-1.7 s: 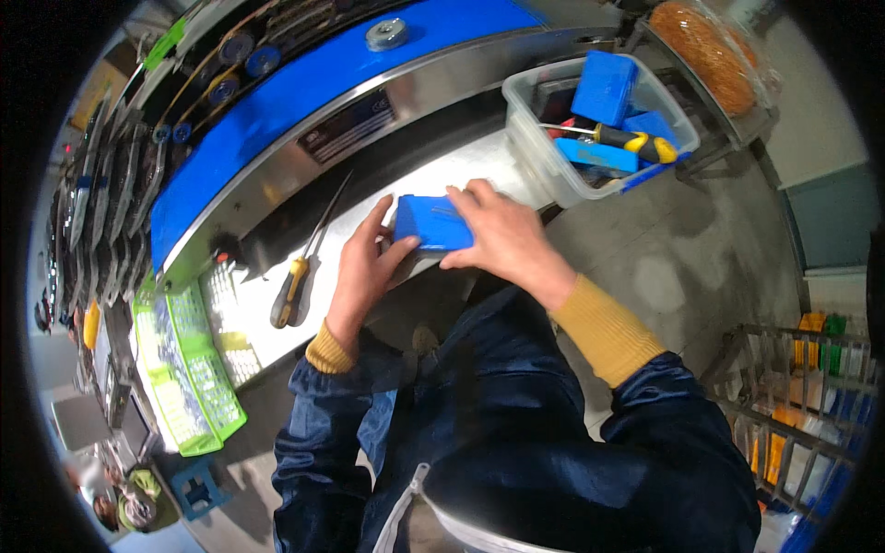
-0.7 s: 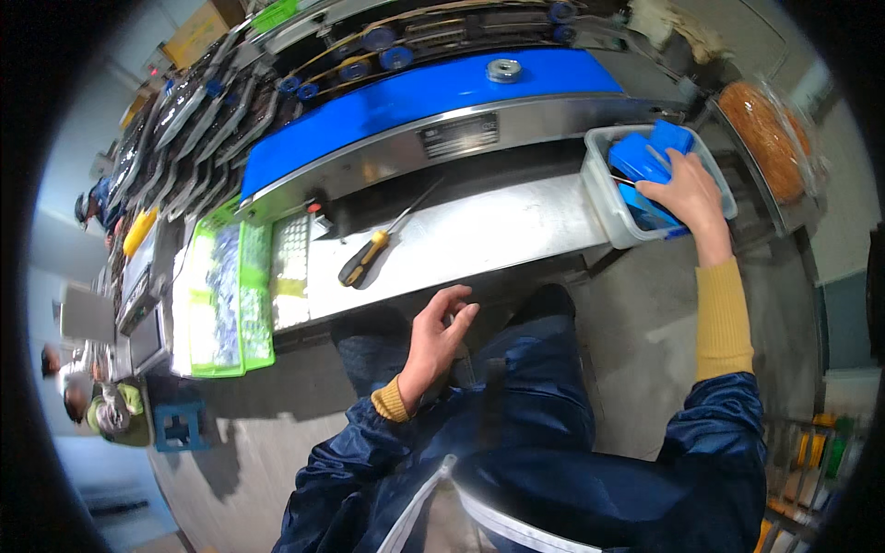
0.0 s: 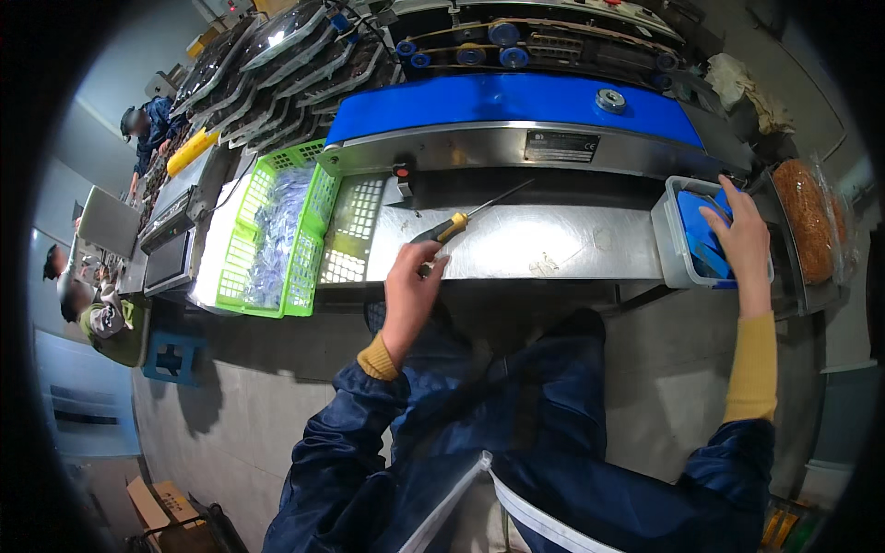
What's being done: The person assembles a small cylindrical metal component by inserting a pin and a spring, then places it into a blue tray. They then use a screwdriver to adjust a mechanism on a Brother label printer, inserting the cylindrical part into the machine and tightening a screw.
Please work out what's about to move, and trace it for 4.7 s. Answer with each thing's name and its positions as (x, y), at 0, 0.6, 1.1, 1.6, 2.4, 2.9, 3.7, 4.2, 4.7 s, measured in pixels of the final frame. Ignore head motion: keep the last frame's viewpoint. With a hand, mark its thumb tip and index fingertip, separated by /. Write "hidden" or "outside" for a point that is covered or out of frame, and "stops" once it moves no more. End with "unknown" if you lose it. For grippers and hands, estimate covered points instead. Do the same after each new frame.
small blue plastic case: (700, 217) (700, 217) (700, 217) (700, 217) (685, 225) (718, 259) (797, 333) (802, 304) (812, 292)
clear plastic tub of tools: (705, 232) (705, 232) (705, 232) (705, 232) (687, 247) (718, 282) (804, 343) (807, 313) (815, 300)
long screwdriver with yellow and black handle: (458, 221) (507, 263) (555, 275) (567, 272) (731, 255) (744, 306) (818, 366) (817, 331) (827, 314)
left hand: (447, 261)/(438, 245) (502, 303)/(483, 288) (450, 244)/(452, 244) (508, 269)/(518, 270) (617, 239)/(598, 242) (651, 261)/(638, 260) (783, 335)/(772, 334) (788, 311)/(780, 311) (797, 306)/(790, 306)
right hand: (705, 213)/(718, 183) (504, 275)/(516, 271) (545, 293)/(557, 272) (568, 303)/(569, 267) (729, 266)/(727, 268) (739, 314)/(735, 320) (808, 368)/(808, 372) (813, 334)/(812, 340) (822, 313)/(819, 317)

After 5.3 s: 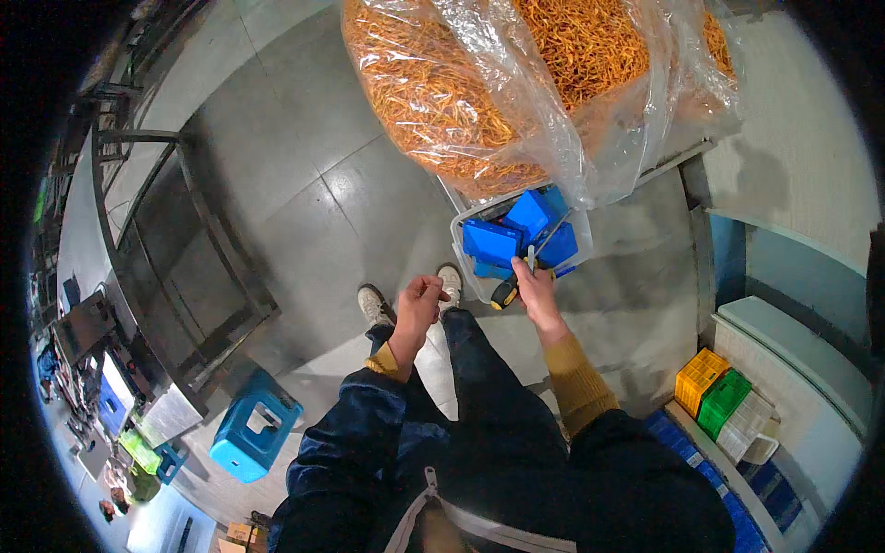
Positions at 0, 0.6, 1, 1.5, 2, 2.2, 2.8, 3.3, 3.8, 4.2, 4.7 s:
long screwdriver with yellow and black handle: (527, 264) (432, 306) (298, 355) (256, 413) (307, 436) (312, 450) (329, 486) (265, 508) (201, 491) (143, 470) (100, 416)
thin dark metal pin: hidden hidden (376, 355) hidden hidden hidden hidden (187, 391) (184, 381) (172, 398) hidden
left hand: (439, 279)/(442, 282) (450, 353)/(447, 336) (307, 370)/(326, 367) (267, 429)/(284, 425) (318, 443)/(320, 445) (324, 455)/(326, 456) (340, 488)/(338, 483) (269, 506)/(273, 508) (203, 489)/(209, 493) (148, 473)/(149, 475) (105, 424)/(101, 420)
right hand: (515, 256)/(514, 279) (434, 318)/(435, 323) (360, 373)/(361, 364) (300, 429)/(302, 412) (570, 233)/(576, 232) (565, 231)/(563, 218) (338, 303)/(349, 305) (193, 393)/(189, 388) (192, 383)/(184, 382) (181, 404)/(175, 403) (145, 426)/(142, 424)

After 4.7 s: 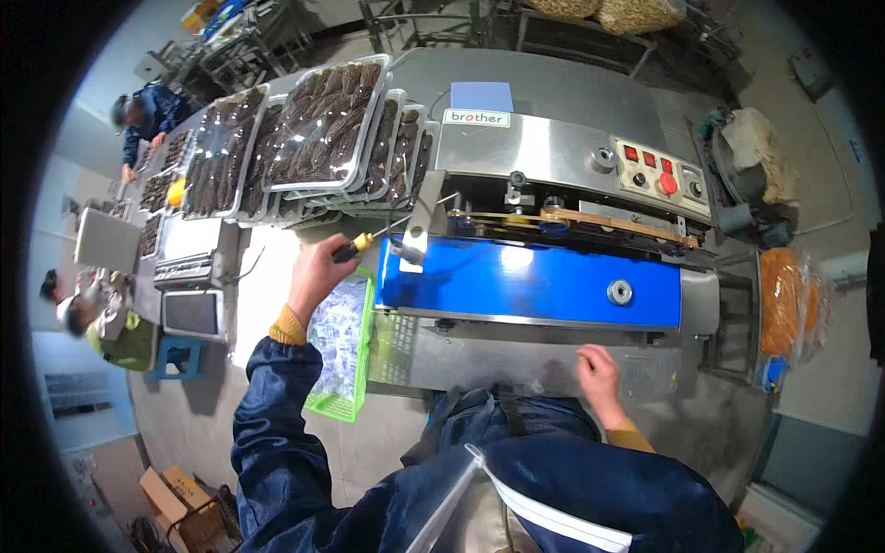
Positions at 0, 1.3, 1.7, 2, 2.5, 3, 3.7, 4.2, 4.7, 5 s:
long screwdriver with yellow and black handle: (364, 242) (438, 208) stops
round metal wheel: (619, 292) (619, 292) (619, 292) (620, 292) (617, 291) (578, 293) (535, 282) (532, 286) (535, 292) (523, 277)
left hand: (356, 262)/(347, 248) (433, 217)/(424, 215) (428, 214)/(411, 217) (428, 213)/(409, 218) (426, 213)/(405, 217) (430, 212)/(414, 216) (432, 213)/(416, 216) stops
right hand: (582, 357)/(581, 351) (575, 341)/(574, 335) (605, 298)/(640, 291) (603, 297)/(636, 292) (603, 295)/(623, 292) (586, 307)/(575, 285) (521, 302)/(544, 272) (518, 305)/(546, 280) (549, 314)/(532, 275) (528, 291)/(530, 263)

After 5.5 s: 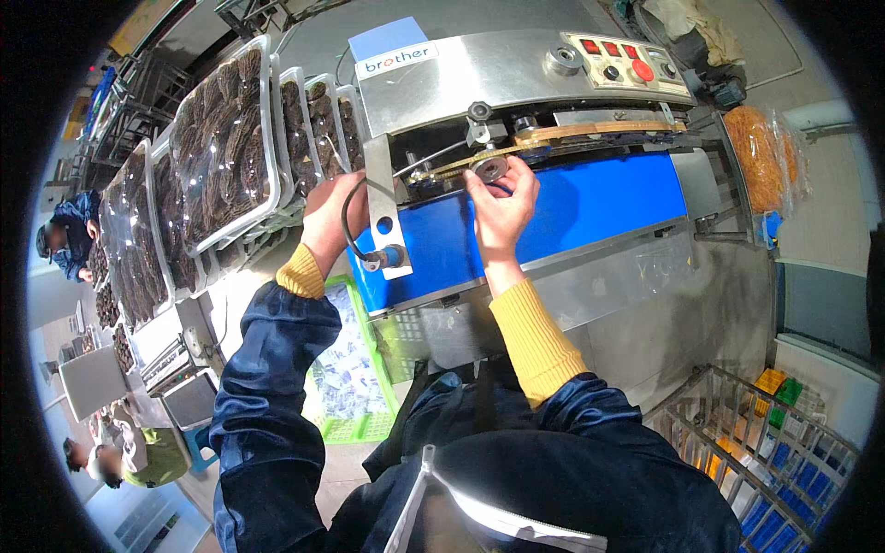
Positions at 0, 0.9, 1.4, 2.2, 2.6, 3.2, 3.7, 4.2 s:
round metal wheel: (489, 170) (484, 173) (483, 173) (491, 153) stops

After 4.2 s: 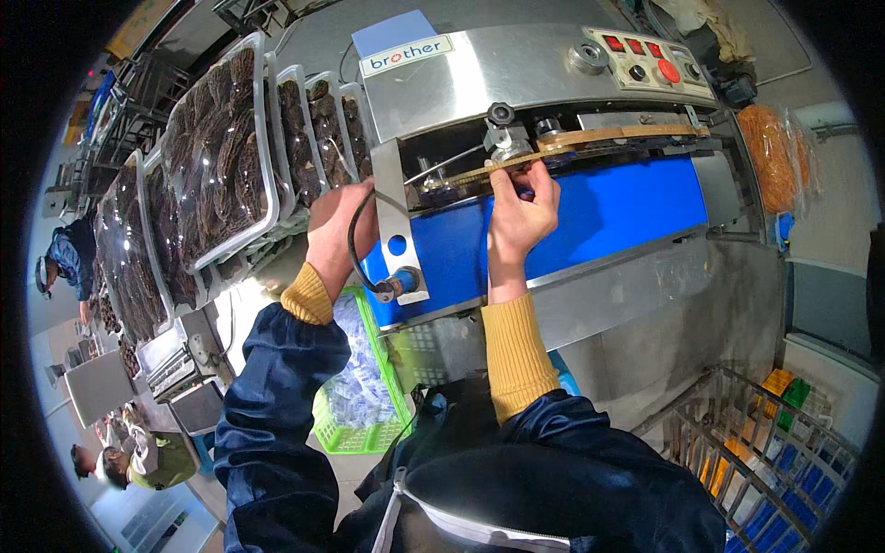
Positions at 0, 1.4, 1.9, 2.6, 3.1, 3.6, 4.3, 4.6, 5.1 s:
long screwdriver with yellow and black handle: (404, 185) (352, 225) (366, 356) (470, 381) (464, 377) (464, 384) (467, 392) (469, 394) (468, 385)
left hand: (401, 194)/(378, 202) (360, 232)/(335, 229) (374, 359)/(374, 381) (480, 388)/(472, 387) (470, 384)/(462, 389) (480, 388)/(465, 398) (483, 396)/(466, 398) (485, 396)/(467, 400) (479, 393)/(467, 385)
right hand: (493, 172)/(525, 158) (527, 226)/(541, 209) (514, 289)/(517, 281) (488, 366)/(480, 359) (480, 361)/(475, 358) (608, 396)/(608, 403) (676, 463)/(712, 461) (685, 462)/(712, 461) (638, 419)/(635, 397)

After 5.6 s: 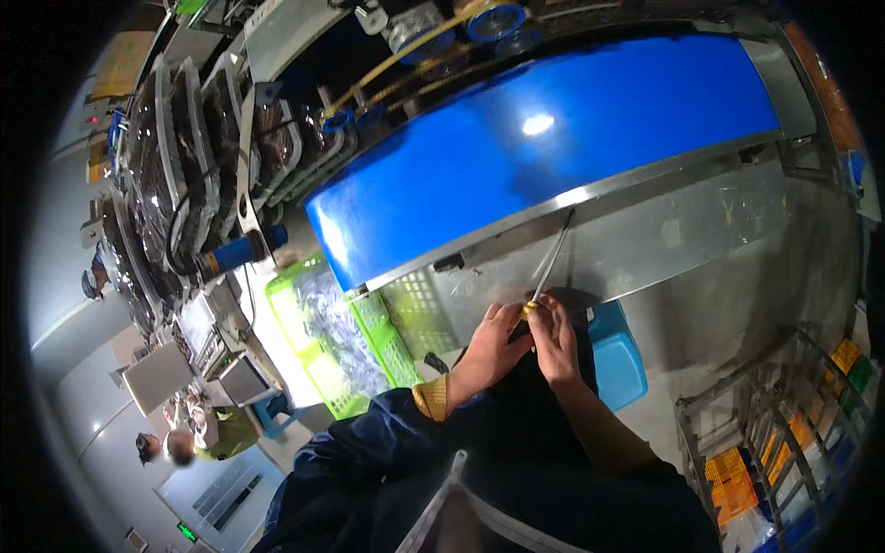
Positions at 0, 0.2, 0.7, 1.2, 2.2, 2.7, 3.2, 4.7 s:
long screwdriver with yellow and black handle: (531, 307) (541, 311) (570, 304) (587, 287) (599, 292) (617, 337) (537, 273) (551, 221)
small screw: (477, 272) (477, 272) (477, 272) hidden hidden (488, 320) (451, 92) (427, 50)
left hand: (529, 335)/(524, 306) (530, 346)/(531, 315) (484, 298)/(479, 283) (476, 289)/(472, 278) (456, 287)/(451, 288) (478, 325)/(479, 320) (429, 106)/(429, 97) (412, 67)/(399, 84)
right hand: (534, 312)/(533, 300) (534, 310)/(524, 309) (560, 295)/(554, 291) (575, 277)/(570, 276) (585, 285)/(585, 280) (595, 334)/(601, 310) (521, 288)/(521, 235) (531, 238)/(531, 195)

